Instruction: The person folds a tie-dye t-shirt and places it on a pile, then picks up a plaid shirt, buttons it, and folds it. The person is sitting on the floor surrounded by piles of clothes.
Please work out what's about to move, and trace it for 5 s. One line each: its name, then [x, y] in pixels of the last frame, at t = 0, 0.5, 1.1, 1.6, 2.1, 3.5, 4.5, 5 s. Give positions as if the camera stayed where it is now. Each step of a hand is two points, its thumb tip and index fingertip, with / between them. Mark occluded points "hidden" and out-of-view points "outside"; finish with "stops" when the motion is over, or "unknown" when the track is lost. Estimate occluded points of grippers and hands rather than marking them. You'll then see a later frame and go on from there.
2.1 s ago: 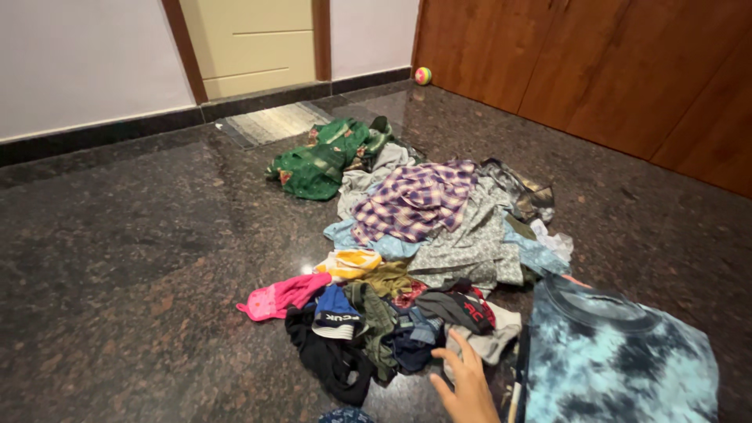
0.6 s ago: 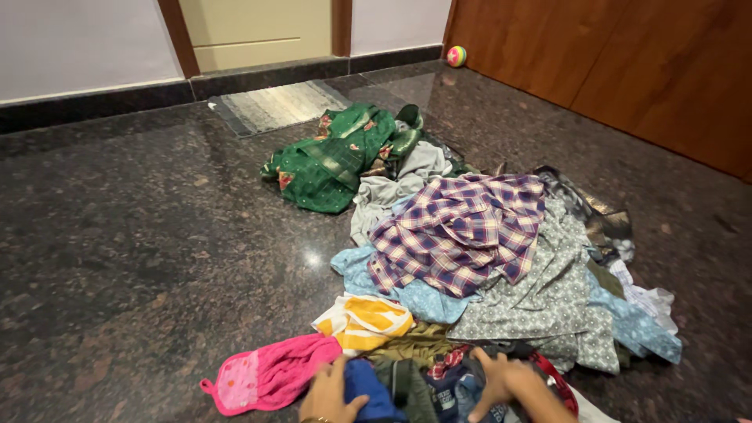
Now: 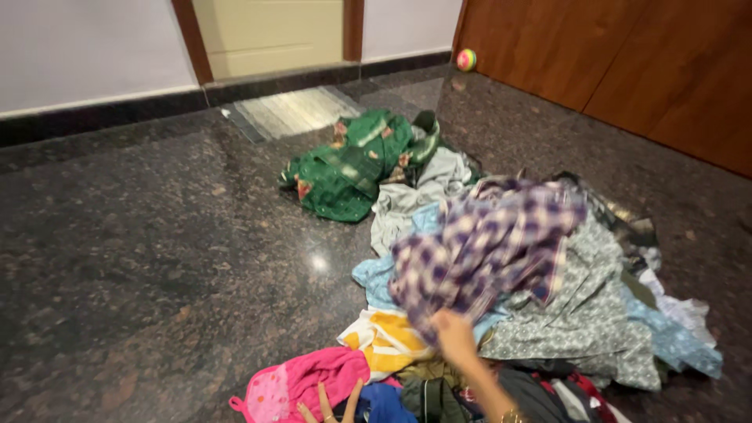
purple plaid shirt: [484, 250] [292, 412] hidden outside outside outside outside outside
left hand: [361, 416]/[352, 378] outside unknown
right hand: [435, 324]/[435, 330] outside unknown

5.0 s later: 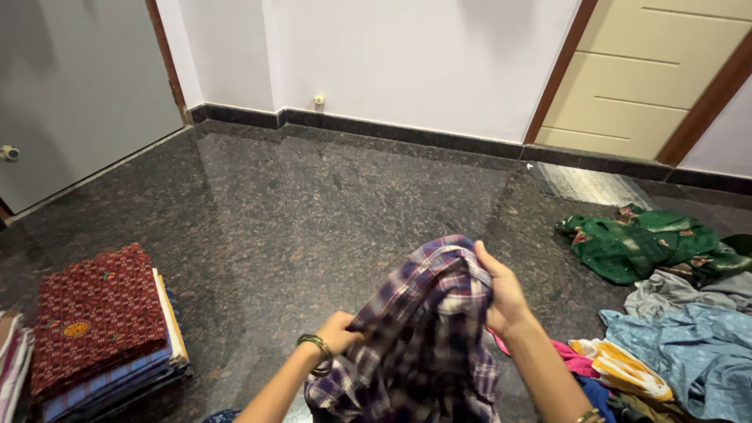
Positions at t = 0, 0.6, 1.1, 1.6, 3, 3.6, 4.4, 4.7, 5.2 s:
purple plaid shirt: [421, 341] [439, 188] [383, 314] [415, 248] [393, 405] outside [383, 411] [398, 370] outside
left hand: [367, 335]/[376, 321] [358, 95]/[357, 84] [315, 303]/[309, 297] [326, 257]/[337, 247] outside/[295, 397] outside outside [296, 344]/[291, 339] [246, 417]/[258, 402]
right hand: [472, 248]/[454, 256] [574, 126]/[578, 132] [496, 314]/[483, 311] [536, 299]/[537, 296] outside outside outside [525, 380]/[531, 377] outside

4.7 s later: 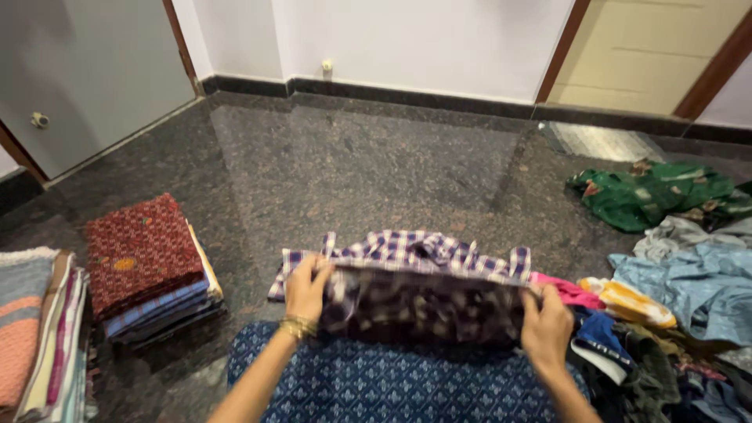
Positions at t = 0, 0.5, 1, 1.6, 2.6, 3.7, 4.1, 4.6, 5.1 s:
purple plaid shirt: [417, 288] [422, 329] [403, 345] [401, 359] [404, 358] stops
left hand: [330, 268]/[324, 266] [304, 292]/[311, 287] [401, 359]/[390, 350] [408, 397]/[402, 397] [400, 380]/[403, 382] [413, 378]/[405, 383] [419, 389]/[411, 379] [409, 383]/[405, 381] [411, 383]/[411, 380]
right hand: [526, 292]/[531, 291] [574, 329]/[567, 325] [454, 359]/[458, 359] [424, 392]/[424, 386] [424, 386]/[420, 375] [419, 391]/[418, 377] [424, 386]/[422, 378] [423, 387]/[422, 379] [425, 386]/[424, 384]

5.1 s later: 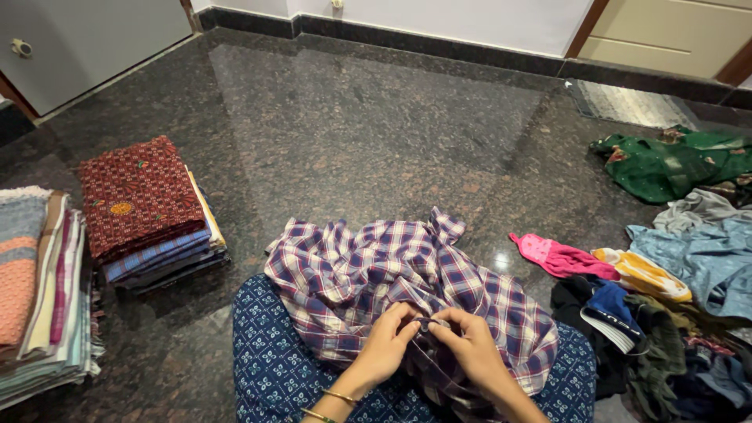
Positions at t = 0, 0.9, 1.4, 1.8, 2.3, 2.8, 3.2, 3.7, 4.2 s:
purple plaid shirt: [410, 296] [411, 299] [409, 297] [427, 207] [447, 227] [419, 219] [416, 213] [410, 146] [427, 143]
left hand: [418, 325]/[418, 322] [401, 335]/[386, 337] [376, 274]/[373, 284] [405, 152]/[407, 123] [408, 222]/[414, 177] [398, 143]/[425, 145] [371, 96]/[389, 97] [311, 54]/[321, 28] [293, 1]/[322, 24]
right hand: [432, 328]/[431, 327] [463, 300]/[453, 299] [468, 291]/[472, 282] [531, 160]/[531, 142] [525, 157]/[519, 141] [469, 220]/[462, 175] [475, 205]/[472, 190] [639, 80]/[635, 71] [668, 130]/[626, 107]

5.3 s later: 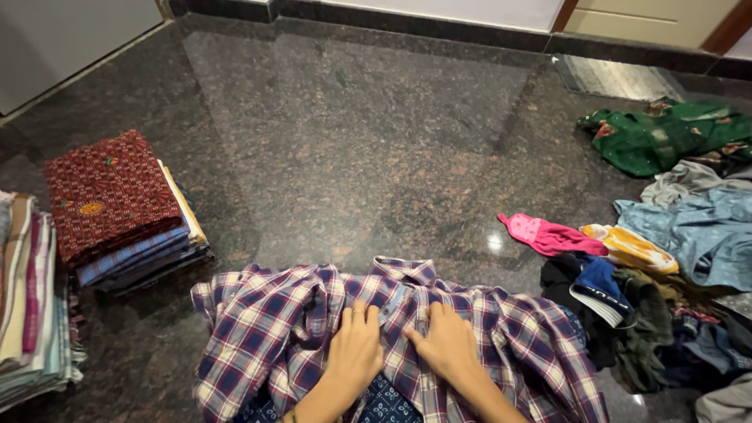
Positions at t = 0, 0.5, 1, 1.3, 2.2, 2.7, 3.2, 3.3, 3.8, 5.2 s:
left hand: [373, 344]/[372, 318] [390, 309]/[395, 307] [392, 303]/[411, 297] [402, 397]/[404, 394] [414, 251]/[407, 249] [396, 304]/[396, 298] [404, 324]/[399, 313] [405, 318]/[400, 312] [409, 320]/[399, 326] [398, 325]/[398, 328]
right hand: [410, 332]/[432, 318] [449, 312]/[453, 299] [466, 266]/[463, 267] [419, 335]/[422, 323] [411, 320]/[417, 322] [421, 301]/[420, 294] [418, 319]/[420, 319] [420, 316]/[422, 319] [418, 325]/[419, 329] [419, 326]/[431, 325]

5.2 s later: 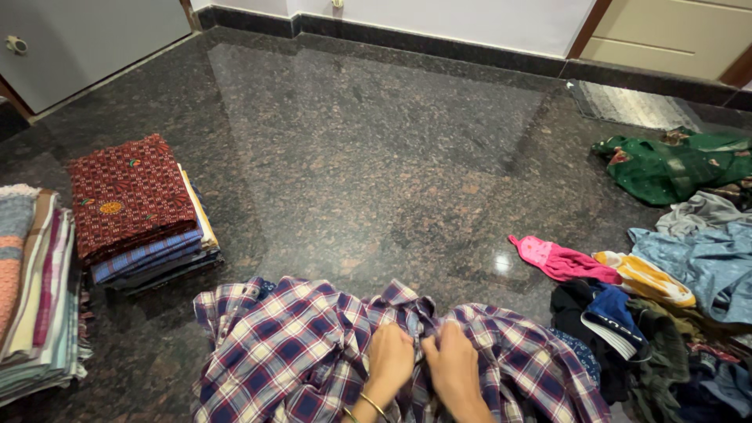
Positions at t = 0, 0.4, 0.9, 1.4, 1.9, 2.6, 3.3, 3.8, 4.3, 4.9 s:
purple plaid shirt: [397, 356] [398, 359] [400, 360] [400, 360] [400, 361] [399, 362] [398, 361] [402, 362] [400, 327] [403, 352]
left hand: [405, 335]/[404, 339] [405, 339]/[406, 343] [409, 342]/[409, 345] [412, 340]/[408, 342] [405, 341]/[408, 340] [405, 334]/[409, 337] [406, 334]/[407, 339] [419, 337]/[408, 341] [435, 338]/[422, 339] [414, 362]/[425, 350]
right hand: [426, 338]/[438, 338] [419, 342]/[419, 343] [420, 347]/[423, 345] [415, 352]/[417, 347] [416, 347]/[413, 348] [409, 347]/[411, 345] [415, 344]/[414, 341] [415, 299]/[418, 290] [435, 232]/[448, 225] [431, 336]/[444, 328]

